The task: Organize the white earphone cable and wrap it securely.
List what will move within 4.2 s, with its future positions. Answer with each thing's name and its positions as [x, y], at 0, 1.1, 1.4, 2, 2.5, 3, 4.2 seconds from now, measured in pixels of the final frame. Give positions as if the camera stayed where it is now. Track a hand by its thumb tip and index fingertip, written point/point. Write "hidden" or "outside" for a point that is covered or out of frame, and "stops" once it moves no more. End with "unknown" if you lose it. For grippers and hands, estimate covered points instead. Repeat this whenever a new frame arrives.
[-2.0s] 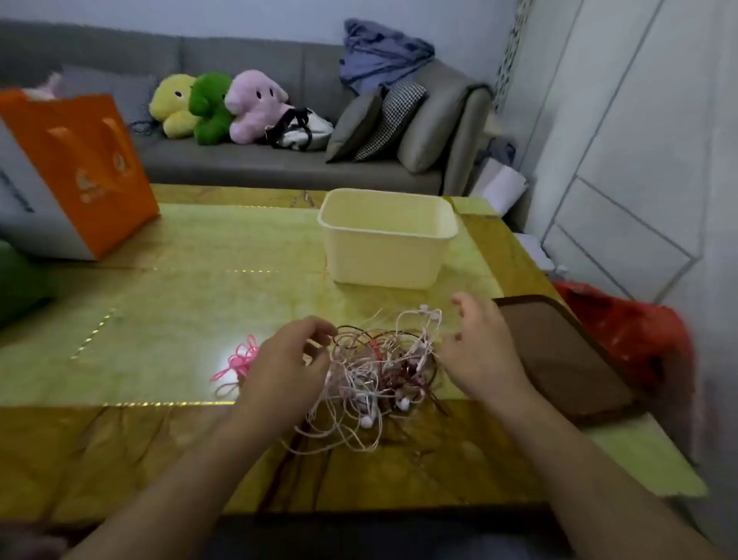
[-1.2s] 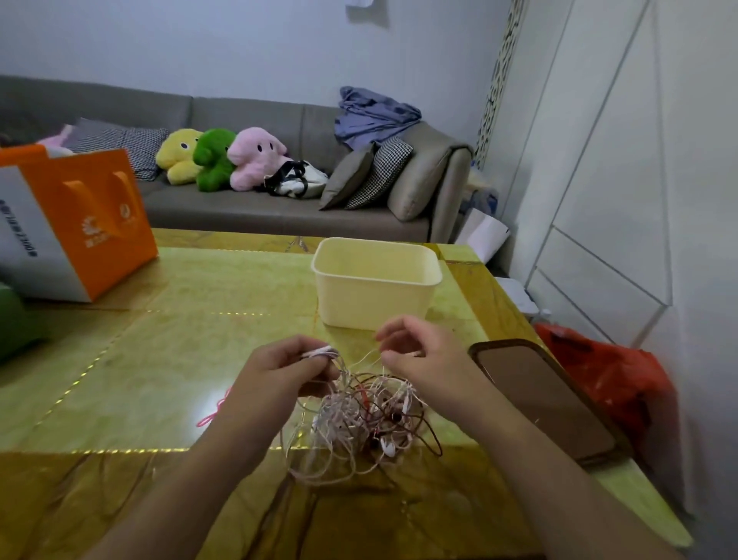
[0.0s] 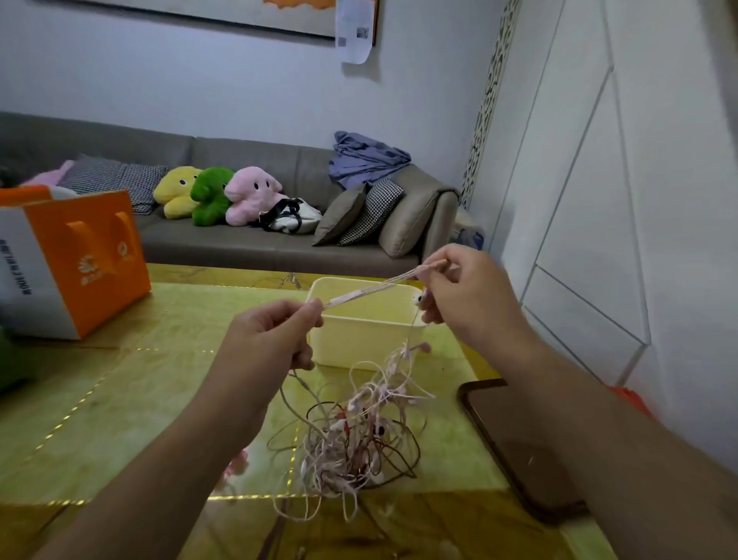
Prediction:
white earphones: [381, 286] [401, 344] [375, 364] [367, 377] [434, 335] [467, 306] [443, 486]
left hand: [318, 306]/[323, 330] [314, 322]/[330, 319] [313, 359]/[332, 346] [313, 370]/[334, 361] [281, 358]/[296, 359] [285, 398]/[286, 389] [335, 362]/[341, 392]
right hand: [426, 269]/[422, 278] [466, 374]/[450, 361] [458, 414]/[447, 416] [385, 388]/[385, 396] [462, 338]/[451, 351] [529, 273]/[515, 274] [420, 410]/[409, 381]

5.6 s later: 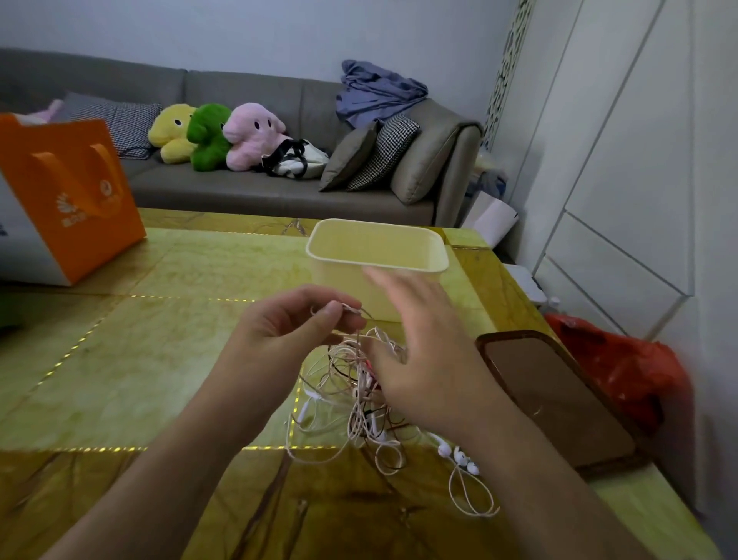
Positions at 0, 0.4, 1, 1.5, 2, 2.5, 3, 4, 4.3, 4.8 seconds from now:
white earphones: [465, 471] [389, 302] [445, 203] [443, 248] [392, 294] [396, 305] [358, 332] [358, 359] [346, 341] [346, 371]
tangled bunch of earphone cables: [357, 395] [380, 389] [373, 359] [357, 389] [347, 414] stops
left hand: [330, 312]/[353, 310] [364, 374]/[366, 364] [359, 363]/[357, 324] [312, 369]/[319, 358] [365, 336]/[379, 352] [327, 317]/[332, 344] [346, 345]/[346, 371] [355, 381]/[374, 370] [351, 356]/[364, 344] [342, 367]/[363, 364]
right hand: [372, 338]/[362, 276] [386, 274]/[377, 292] [463, 192]/[447, 193] [436, 235]/[421, 253] [381, 303]/[379, 314] [458, 344]/[457, 299] [388, 313]/[378, 340] [373, 350]/[367, 348] [350, 350]/[336, 362] [352, 357]/[358, 375]

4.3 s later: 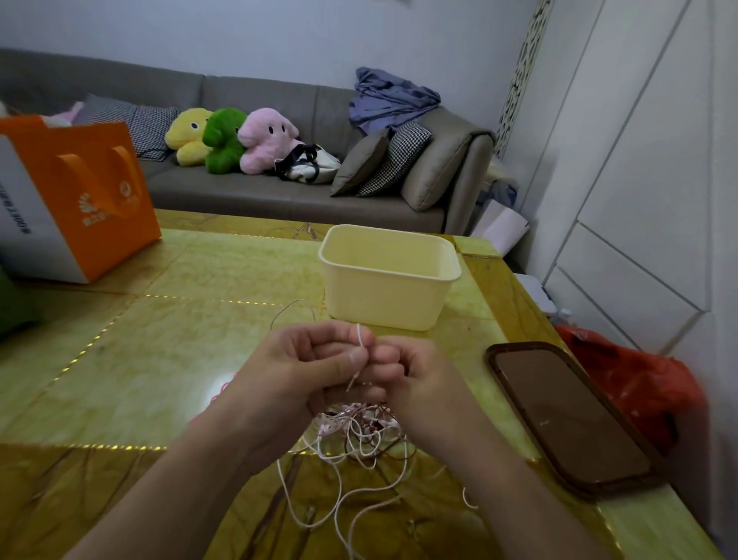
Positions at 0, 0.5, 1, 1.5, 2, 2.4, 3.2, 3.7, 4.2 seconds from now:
white earphones: [360, 349] [358, 378] [349, 338] [368, 372] [367, 369] [346, 334] [340, 331] [363, 378] [342, 337]
left hand: [366, 363]/[379, 352] [355, 374]/[376, 372] [351, 349]/[368, 329] [361, 379]/[379, 376] [365, 378]/[384, 375] [346, 346]/[356, 326] [342, 341]/[352, 321] [365, 382]/[380, 383] [344, 341]/[353, 329]
right hand: [363, 357]/[349, 369] [365, 365]/[371, 383] [364, 361]/[363, 387] [367, 368]/[381, 385] [384, 344]/[395, 367] [353, 380]/[359, 406] [355, 377]/[360, 404] [377, 362]/[391, 379] [353, 381]/[363, 407]

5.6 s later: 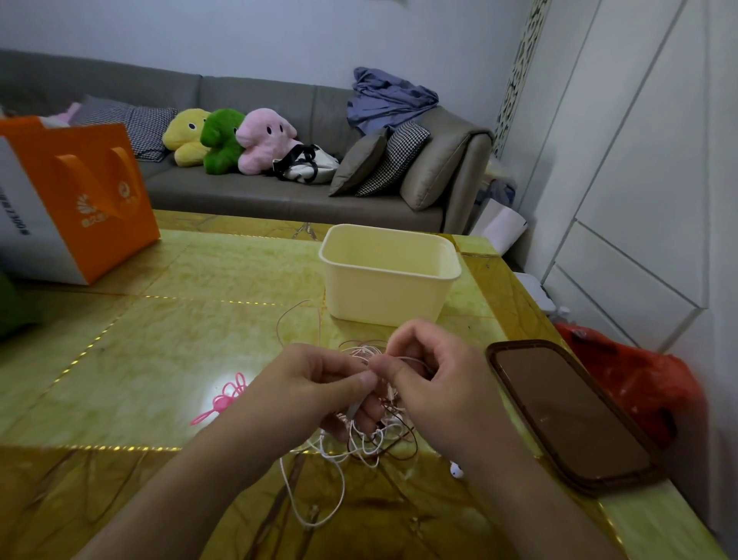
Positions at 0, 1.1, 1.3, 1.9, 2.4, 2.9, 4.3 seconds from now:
white earphones: [360, 396] [345, 357] [340, 350] [337, 367] [348, 338] [364, 362] [366, 376]
left hand: [368, 377]/[382, 391] [341, 351]/[345, 374] [325, 338]/[334, 362] [350, 353]/[355, 380] [347, 345]/[360, 330] [371, 353]/[388, 364] [358, 384]/[377, 395]
right hand: [378, 360]/[394, 376] [416, 354]/[404, 361] [422, 340]/[416, 361] [381, 360]/[379, 388] [355, 390]/[371, 414] [389, 344]/[379, 369] [368, 366]/[361, 353]

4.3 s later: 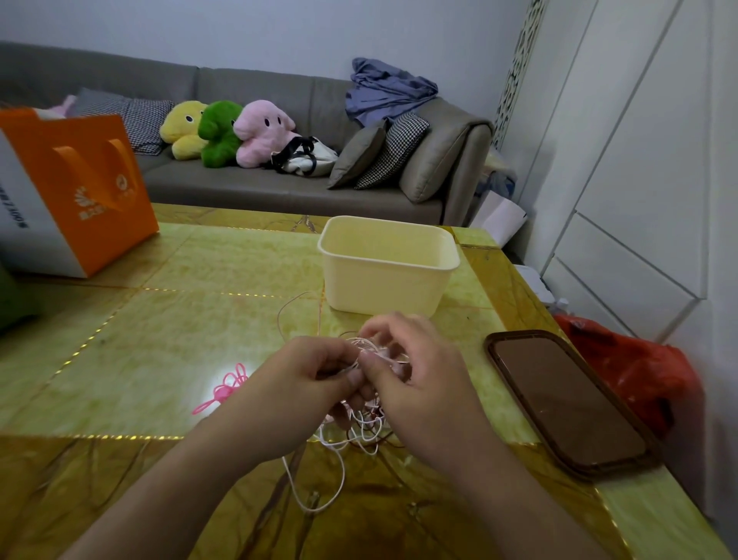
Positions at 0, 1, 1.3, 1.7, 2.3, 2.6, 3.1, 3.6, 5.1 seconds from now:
white earphones: [364, 364] [362, 367] [362, 366] [359, 369] [358, 374] [323, 356] [225, 325] [224, 329] [343, 362]
pink silicone cable tie: hidden hidden hidden hidden hidden hidden [233, 389] [231, 395] [386, 339]
left hand: [356, 372]/[376, 382] [349, 361]/[359, 366] [351, 359]/[353, 342] [350, 365]/[360, 328] [350, 366]/[360, 354] [309, 338]/[315, 327] [210, 309]/[216, 302] [210, 312]/[218, 307] [333, 344]/[339, 339]
right hand: [366, 355]/[360, 342] [365, 363]/[365, 355] [362, 356]/[367, 352] [364, 366]/[362, 357] [367, 372]/[360, 363] [356, 357]/[352, 345] [244, 387]/[235, 373] [225, 391]/[230, 388] [378, 350]/[377, 349]

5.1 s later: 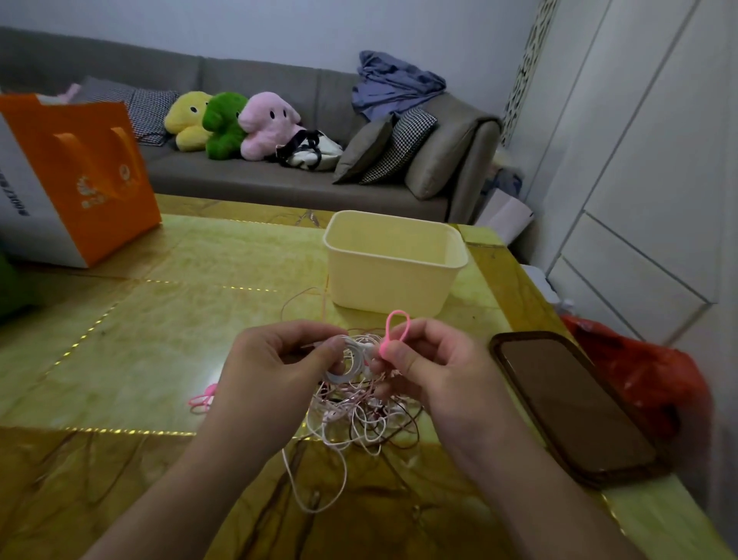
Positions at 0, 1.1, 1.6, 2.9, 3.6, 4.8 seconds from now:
white earphones: [348, 360] [352, 365] [353, 364] [352, 385] [360, 387] [379, 387]
pink silicone cable tie: [393, 337] [366, 352] [368, 356] [380, 383] [369, 372] [394, 370]
left hand: [338, 342]/[345, 337] [355, 354]/[362, 347] [346, 355]/[357, 349] [352, 360]/[366, 356] [349, 366]/[361, 360] [371, 355]/[378, 352]
right hand: [384, 349]/[384, 347] [355, 376]/[377, 364] [361, 364]/[381, 361] [359, 381]/[371, 387] [393, 352]/[372, 359] [383, 362]/[381, 359]

